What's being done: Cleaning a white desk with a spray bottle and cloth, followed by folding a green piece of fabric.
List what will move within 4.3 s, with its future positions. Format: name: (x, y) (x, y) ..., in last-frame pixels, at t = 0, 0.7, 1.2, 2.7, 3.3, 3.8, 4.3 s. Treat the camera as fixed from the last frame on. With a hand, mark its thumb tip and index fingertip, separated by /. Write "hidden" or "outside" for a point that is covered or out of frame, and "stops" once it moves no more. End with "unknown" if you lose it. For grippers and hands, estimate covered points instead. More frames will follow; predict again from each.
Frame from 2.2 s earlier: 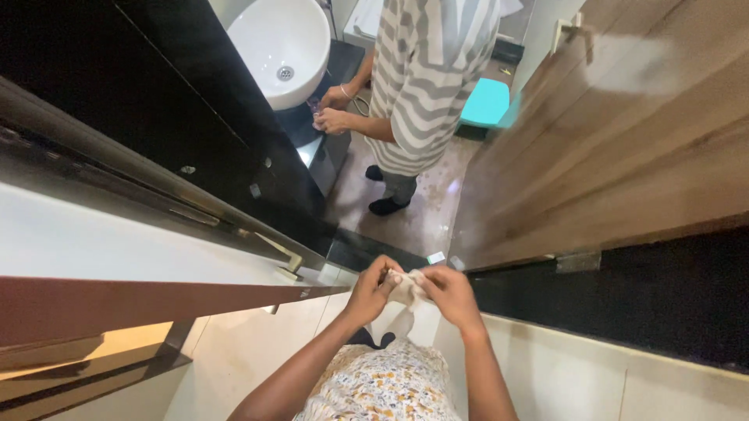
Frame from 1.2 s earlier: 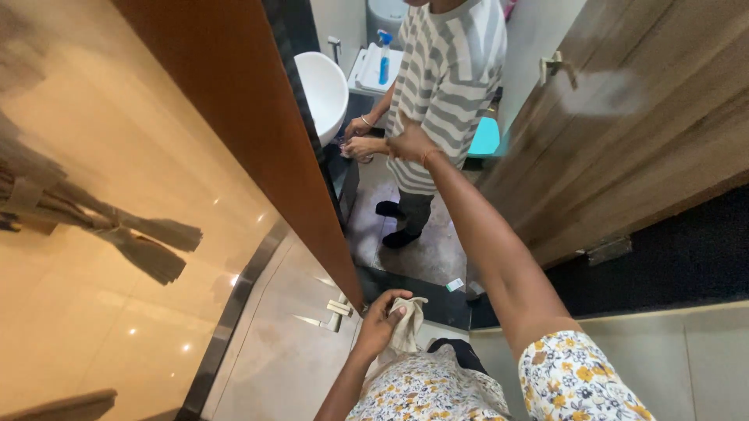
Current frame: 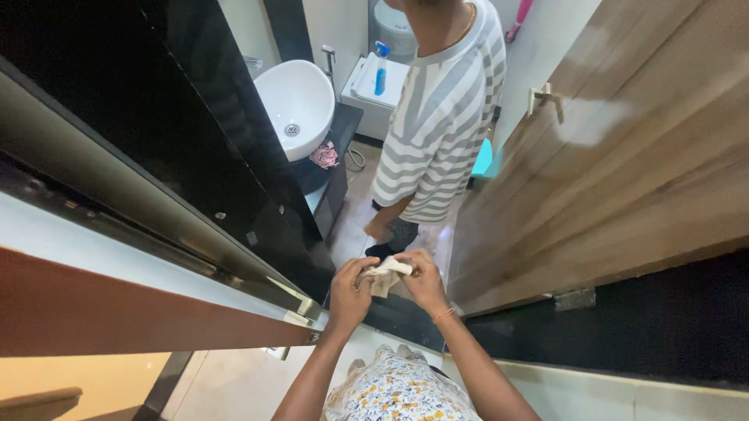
beige cleaning cloth: (385, 275) (379, 299) (378, 286) (376, 325) (358, 358) (311, 419) hidden
blue spray bottle: (380, 74) (380, 74) (380, 74) (380, 213) (375, 251) (360, 364) outside
left hand: (370, 279)/(378, 262) (372, 289)/(367, 290) (370, 285)/(367, 283) (367, 320)/(358, 318) (341, 361)/(351, 351) outside/(309, 418) outside
right hand: (401, 272)/(396, 259) (380, 294)/(383, 285) (384, 303)/(385, 294) (383, 225)/(390, 202) (368, 240)/(370, 237) (327, 398)/(326, 382) outside

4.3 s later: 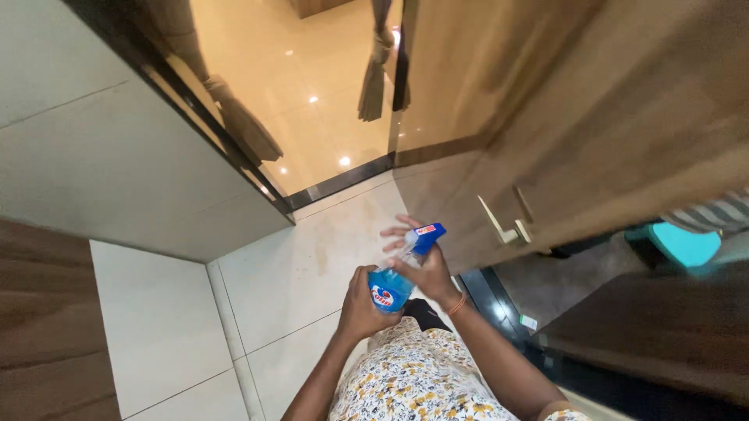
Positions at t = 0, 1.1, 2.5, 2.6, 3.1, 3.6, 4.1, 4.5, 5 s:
beige cleaning cloth: hidden (259, 9) outside outside outside outside outside outside outside
blue spray bottle: (398, 275) outside outside outside outside outside outside outside outside
left hand: (399, 311)/(375, 268) (250, 10)/(249, 10) outside outside outside outside outside outside outside
right hand: (389, 262)/(398, 220) outside outside outside outside outside outside outside outside

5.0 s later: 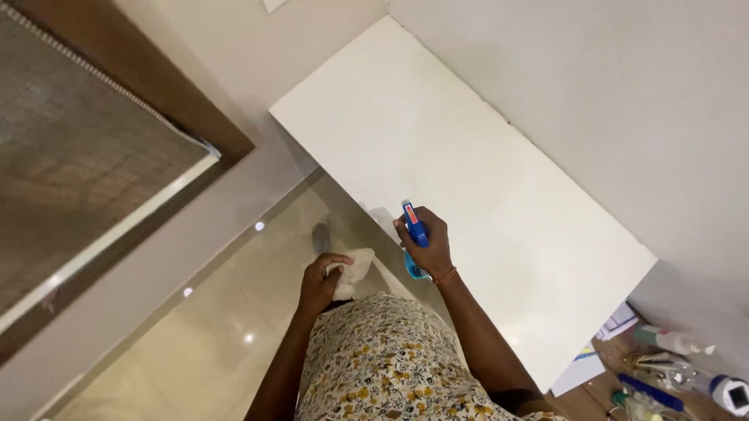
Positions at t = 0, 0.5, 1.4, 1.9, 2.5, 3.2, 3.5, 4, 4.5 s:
beige cleaning cloth: (352, 271) (288, 166) (330, 188) (380, 243) (388, 267) (389, 268) (381, 275) (386, 269) (372, 260)
blue spray bottle: (415, 242) (335, 135) (384, 214) (499, 315) (461, 350) (535, 358) (574, 339) (491, 354) (431, 236)
left hand: (339, 274)/(348, 264) (278, 161)/(293, 159) (322, 177)/(337, 181) (369, 231)/(383, 234) (380, 254)/(392, 260) (380, 260)/(391, 267) (373, 264)/(387, 271) (377, 256)/(388, 263) (359, 250)/(374, 252)
right hand: (395, 224)/(401, 226) (315, 131)/(329, 139) (372, 198)/(379, 205) (516, 284)/(504, 298) (455, 315)/(449, 330) (557, 323)/(551, 334) (609, 301)/(599, 317) (507, 322)/(497, 337) (399, 212)/(408, 221)

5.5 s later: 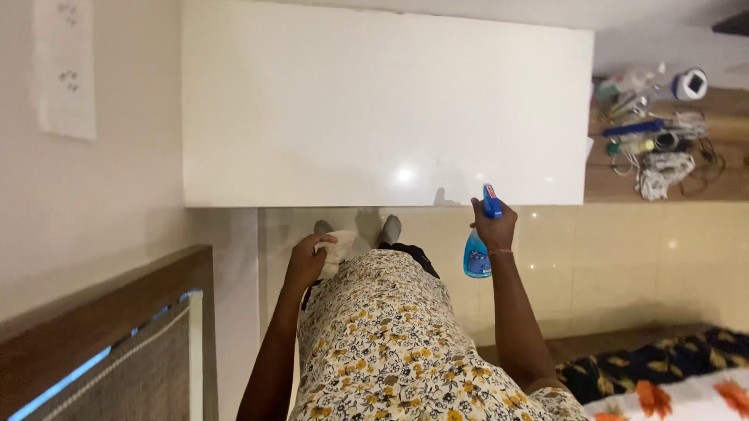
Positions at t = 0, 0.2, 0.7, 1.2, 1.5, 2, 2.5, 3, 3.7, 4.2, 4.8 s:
beige cleaning cloth: (336, 250) (356, 235) (464, 230) (596, 213) (644, 190) (632, 188) (617, 177) (556, 185) (553, 202) (549, 149) (650, 131)
blue spray bottle: (482, 236) (513, 250) (608, 244) (636, 204) (641, 186) (632, 183) (626, 185) stops
left hand: (323, 250)/(335, 241) (342, 237)/(354, 228) (453, 228)/(466, 221) (585, 212)/(600, 209) (622, 205)/(646, 193) (617, 201)/(636, 188) (605, 183)/(617, 157) (551, 196)/(564, 149) (540, 185)/(554, 182) (543, 104)/(536, 108) (599, 120)/(602, 120)
right hand: (473, 199)/(478, 211) (520, 215)/(519, 229) (625, 235)/(629, 231) (640, 197)/(627, 206) (644, 180)/(635, 188) (617, 178)/(631, 184) (620, 199)/(640, 184) (572, 191)/(571, 185) (555, 203)/(557, 191) (609, 144)/(602, 147) (670, 177)/(680, 173)

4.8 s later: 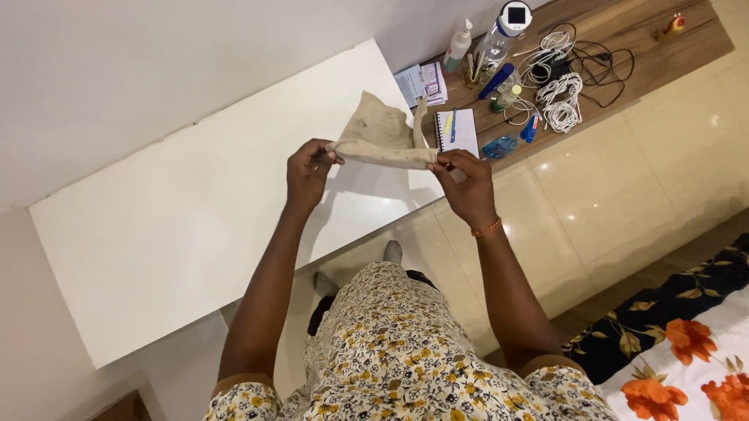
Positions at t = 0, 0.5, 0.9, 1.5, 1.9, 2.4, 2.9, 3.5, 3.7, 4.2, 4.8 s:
beige cleaning cloth: (382, 137) (350, 254) (371, 195) (374, 160) (379, 159) (371, 164) (361, 133) (379, 179) stops
left hand: (333, 151)/(337, 148) (348, 244)/(346, 233) (340, 218)/(339, 211) (338, 174)/(338, 169) (350, 186)/(345, 187) (307, 186)/(311, 174) (307, 158)/(298, 157) (342, 231)/(341, 231) (344, 239)/(346, 237) (372, 231)/(365, 223) (384, 197)/(374, 172)
right hand: (429, 168)/(435, 159) (353, 239)/(354, 236) (405, 157)/(407, 153) (422, 128)/(424, 111) (428, 126)/(432, 125) (442, 110)/(445, 111) (437, 87)/(439, 91) (440, 188)/(441, 188) (443, 194)/(445, 193) (421, 183)/(428, 171) (391, 186)/(399, 156)

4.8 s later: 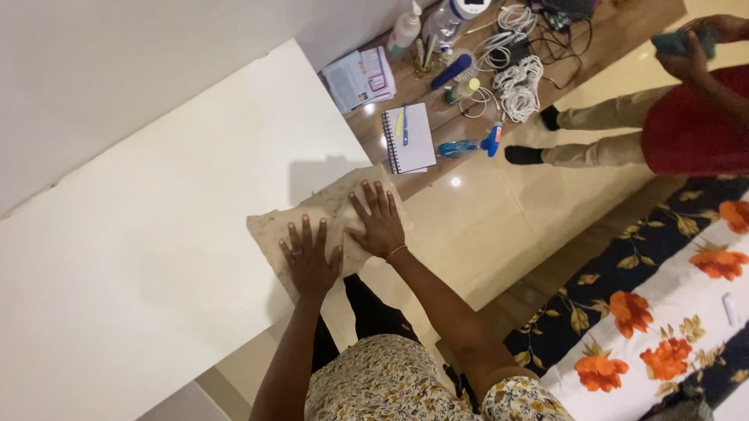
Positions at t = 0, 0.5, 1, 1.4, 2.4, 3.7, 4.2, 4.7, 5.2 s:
beige cleaning cloth: (328, 228) (309, 180) (269, 115) (265, 103) (318, 210) (189, 176) (174, 164) (202, 255) (228, 296)
left hand: (339, 246)/(323, 220) (310, 187)/(289, 159) (276, 123)/(252, 95) (272, 105)/(249, 75) (329, 226)/(310, 198) (200, 189)/(165, 164) (186, 173)/(141, 150) (213, 268)/(180, 247) (239, 326)/(213, 307)
right hand: (345, 230)/(350, 192) (318, 178)/(328, 137) (276, 112)/(293, 65) (268, 96)/(279, 56) (339, 211)/(349, 173) (197, 170)/(198, 128) (180, 155)/(181, 114) (210, 252)/(208, 214) (238, 305)/(237, 270)

